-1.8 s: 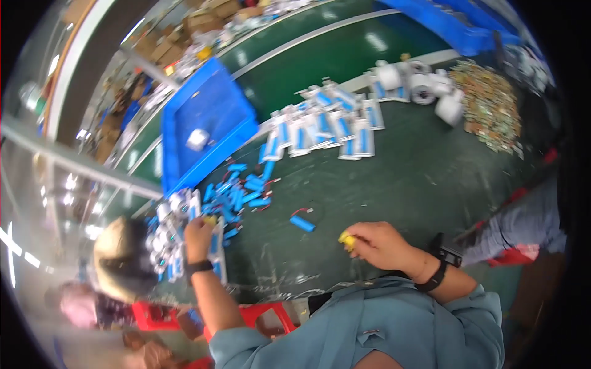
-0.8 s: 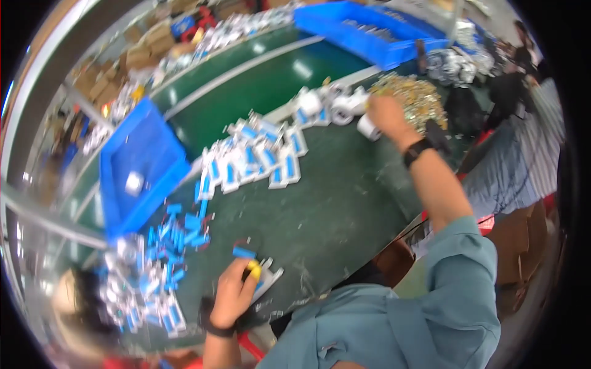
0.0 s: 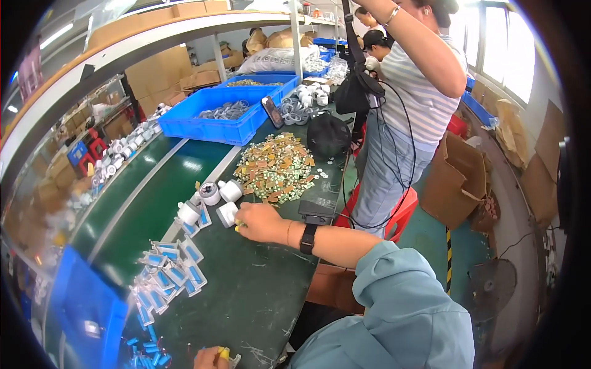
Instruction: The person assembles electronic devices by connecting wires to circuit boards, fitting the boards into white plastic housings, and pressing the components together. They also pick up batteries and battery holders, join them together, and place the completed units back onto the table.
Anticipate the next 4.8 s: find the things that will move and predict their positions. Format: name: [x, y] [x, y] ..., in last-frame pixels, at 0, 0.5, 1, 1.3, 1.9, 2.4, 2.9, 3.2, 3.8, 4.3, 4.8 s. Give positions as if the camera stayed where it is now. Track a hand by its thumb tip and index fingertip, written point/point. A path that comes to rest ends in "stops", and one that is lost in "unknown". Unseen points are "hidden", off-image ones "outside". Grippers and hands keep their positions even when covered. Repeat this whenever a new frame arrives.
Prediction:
white battery holder with battery: [231, 362] [235, 358] [238, 354] [238, 354] [239, 355] [241, 356] [240, 356] [241, 353] [239, 359] [247, 361] outside
white fan head with circuit board: [227, 214] [229, 256] [223, 299] [225, 299] [225, 303] [227, 313] [226, 314] [226, 313] [228, 317] [227, 317] [232, 324]
left hand: [224, 358]/[223, 352] [228, 355]/[226, 349] [232, 354]/[232, 347] [236, 350]/[231, 341] [240, 352]/[233, 342] [240, 355]/[238, 349] [244, 354]/[238, 349] [244, 354]/[238, 348] [240, 361]/[238, 354] [252, 359]/[249, 352] [264, 357]/[261, 351]
right hand: [241, 228]/[240, 222] [234, 283]/[235, 287] [240, 334]/[235, 338] [247, 335]/[248, 343] [252, 340]/[250, 345] [257, 343]/[251, 346] [257, 344]/[253, 344] [257, 343]/[252, 345] [256, 349]/[252, 355] [261, 327]/[245, 319] [264, 321]/[234, 301]

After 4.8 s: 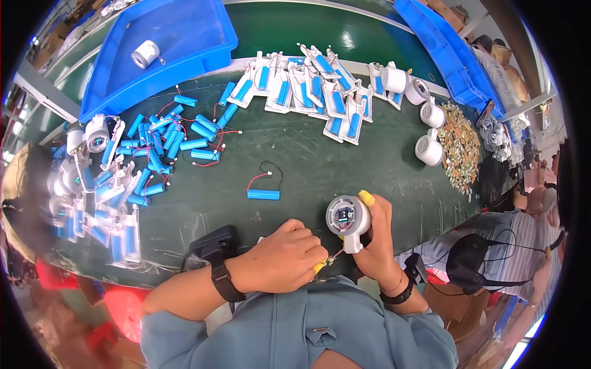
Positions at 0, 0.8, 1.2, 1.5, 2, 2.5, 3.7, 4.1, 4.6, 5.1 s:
blue battery with wires: [263, 195] [263, 195] [263, 195] [263, 195] [263, 195] [263, 195] [263, 195] [272, 196] [252, 202] [284, 248]
white battery holder with battery: [241, 274] [106, 269] [56, 251] [79, 232] [79, 241] stops
white fan head with circuit board: [348, 216] [142, 261] [64, 243] [60, 208] [64, 244] stops
white fan head with circuit board: [428, 149] [428, 149] [428, 149] [428, 149] [428, 149] [428, 149] [372, 182] [371, 182] [351, 180] [311, 171]
left hand: [313, 266]/[321, 260] [94, 233]/[95, 218] [42, 242]/[40, 239] [70, 224]/[68, 220] [213, 195]/[215, 177] [250, 177]/[259, 167] [257, 178]/[264, 168] [256, 176]/[265, 167] [256, 174]/[265, 162] [294, 219]/[301, 210]
right hand: [349, 235]/[365, 196] [352, 226]/[359, 194] [353, 225]/[356, 197] [354, 226]/[357, 199] [351, 228]/[355, 202] [392, 203]/[399, 180] [366, 233]/[371, 218] [359, 219]/[348, 214] [347, 208]/[333, 205] [319, 222]/[308, 218]

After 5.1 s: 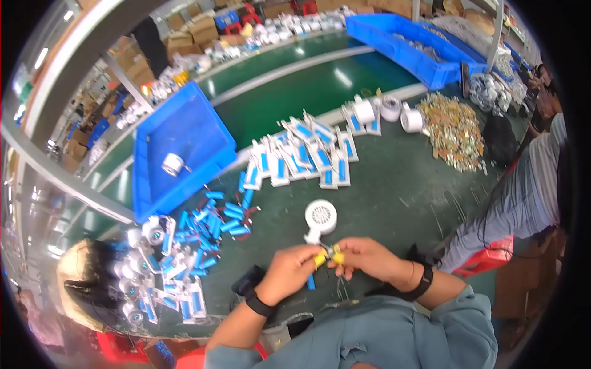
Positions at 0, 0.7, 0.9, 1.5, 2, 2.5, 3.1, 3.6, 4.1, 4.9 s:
blue battery with wires: [310, 280] hidden hidden hidden hidden hidden [315, 272] [316, 273] [318, 272] [163, 310]
white fan head with circuit board: [320, 217] [319, 214] [319, 214] [319, 219] [318, 221] [316, 218] [315, 212] [315, 214] [319, 214] [156, 283]
left hand: [316, 257]/[321, 249] [314, 263]/[318, 251] [315, 262]/[318, 250] [317, 268]/[325, 260] [317, 267]/[324, 259] [317, 264]/[325, 253] [309, 254]/[315, 245] [312, 256]/[316, 249] [311, 255]/[315, 246] [135, 294]/[140, 287]
right hand: [337, 254]/[329, 253] [336, 254]/[326, 257] [335, 254]/[327, 260] [337, 257]/[338, 266] [334, 262]/[335, 270] [331, 260]/[331, 269] [330, 257]/[322, 262] [327, 258]/[318, 264] [334, 256]/[323, 261] [341, 262]/[332, 264]

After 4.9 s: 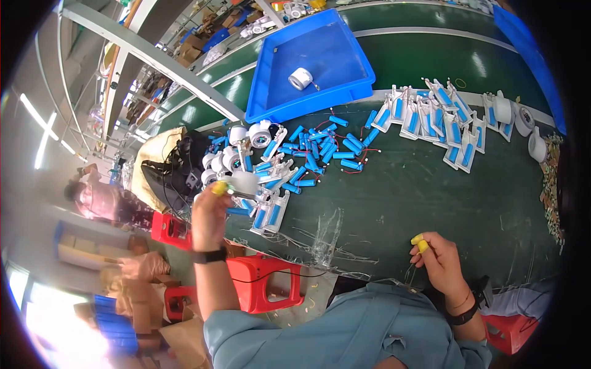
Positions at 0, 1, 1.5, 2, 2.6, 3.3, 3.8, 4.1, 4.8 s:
white fan head with circuit board: [243, 184] [188, 197] [189, 198] [189, 198] [189, 198] [189, 198] [189, 198] hidden hidden
left hand: [216, 187]/[224, 183] [180, 196]/[179, 193] [384, 190]/[392, 172] [458, 214]/[458, 212] [454, 190]/[453, 189] [450, 199]/[453, 199] [440, 208]/[448, 198] [430, 195]/[435, 196] unknown
right hand: [424, 246]/[416, 243] [427, 243]/[418, 241] [431, 236]/[424, 238] [438, 226]/[430, 229] [441, 206]/[437, 217] [438, 210]/[435, 223] [425, 224]/[423, 226] [411, 218]/[409, 220] [415, 217]/[413, 226]

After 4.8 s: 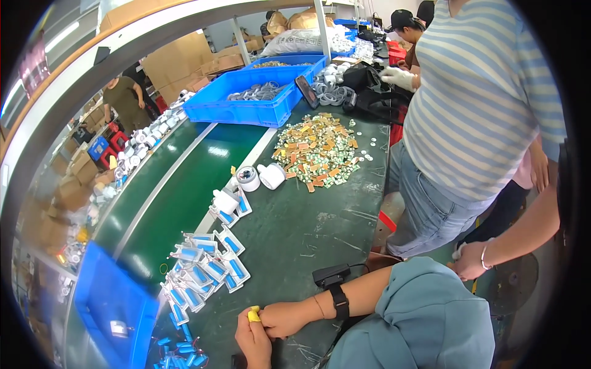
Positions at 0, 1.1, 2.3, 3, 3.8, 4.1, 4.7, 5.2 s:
white fan head with circuit board: [225, 202] [225, 202] [225, 202] [225, 202] [226, 194] [228, 197] [267, 280] [258, 280]
right hand: [265, 333]/[273, 336] [269, 330]/[278, 332] [268, 333]/[273, 334] [267, 333]/[273, 334] [223, 203]/[223, 181] [229, 208]/[225, 185] [287, 276]/[264, 282] [284, 304]/[277, 308]

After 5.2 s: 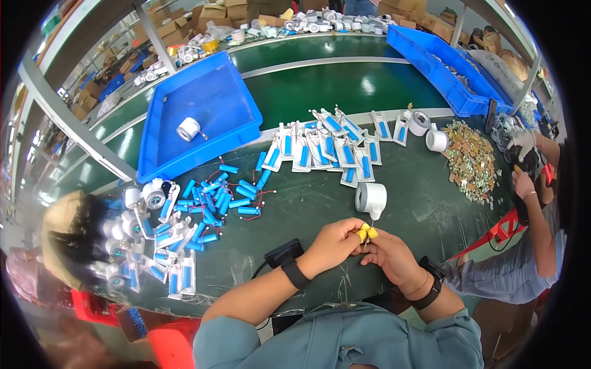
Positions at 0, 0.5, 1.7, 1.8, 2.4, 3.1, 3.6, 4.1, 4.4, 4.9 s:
white fan head with circuit board: [371, 197] [371, 198] [370, 203] [370, 203] [365, 214] stops
white battery holder with battery: [273, 157] [274, 157] [349, 273] [349, 273] [349, 273] [349, 273] [349, 273] [349, 273] [349, 273] [350, 268]
left hand: [358, 232]/[365, 225] [264, 179]/[260, 166] [298, 270]/[303, 255] [301, 270]/[306, 255] [330, 267]/[339, 258] [335, 268]/[340, 262] [335, 268]/[341, 261] [334, 268]/[342, 261] [332, 267]/[340, 258] [330, 264]/[339, 255]
right hand: [373, 234]/[361, 232] [377, 239]/[363, 231] [367, 252]/[356, 253] [367, 253]/[356, 255] [359, 266]/[352, 268] [355, 269]/[355, 269] [355, 271]/[356, 271] [355, 269]/[355, 269] [352, 268]/[354, 269] [353, 268]/[352, 264]

